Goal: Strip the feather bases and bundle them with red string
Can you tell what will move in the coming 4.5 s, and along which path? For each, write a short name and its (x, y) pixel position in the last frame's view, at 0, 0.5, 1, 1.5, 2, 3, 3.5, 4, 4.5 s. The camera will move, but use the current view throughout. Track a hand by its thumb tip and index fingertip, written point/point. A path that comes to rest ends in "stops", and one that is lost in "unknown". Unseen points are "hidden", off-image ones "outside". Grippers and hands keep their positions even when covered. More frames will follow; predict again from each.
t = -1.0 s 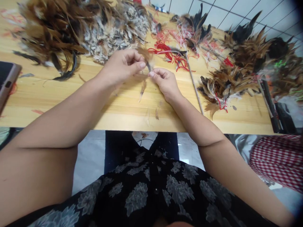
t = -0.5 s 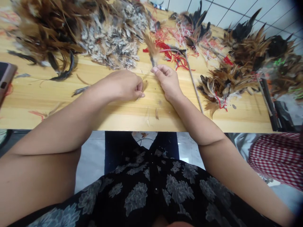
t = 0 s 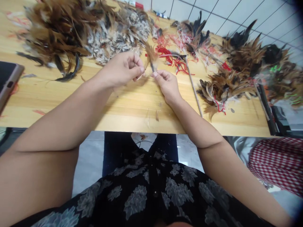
small bunch of brown feathers: (151, 59) (146, 64) (148, 64) (147, 64) (142, 64) (166, 53) (158, 57) (158, 58) (154, 58)
left hand: (140, 72)/(141, 69) (153, 73)/(141, 60) (155, 74)/(145, 62) (149, 79)/(147, 79) (152, 79)/(143, 75) (146, 83)/(147, 79) (131, 71)/(136, 71) (123, 55)/(126, 58) (128, 56)/(129, 55)
right hand: (145, 69)/(150, 77) (141, 72)/(147, 79) (139, 70)/(148, 79) (136, 72)/(148, 82) (133, 77)/(143, 82) (156, 60)/(157, 72) (151, 67)/(157, 74) stops

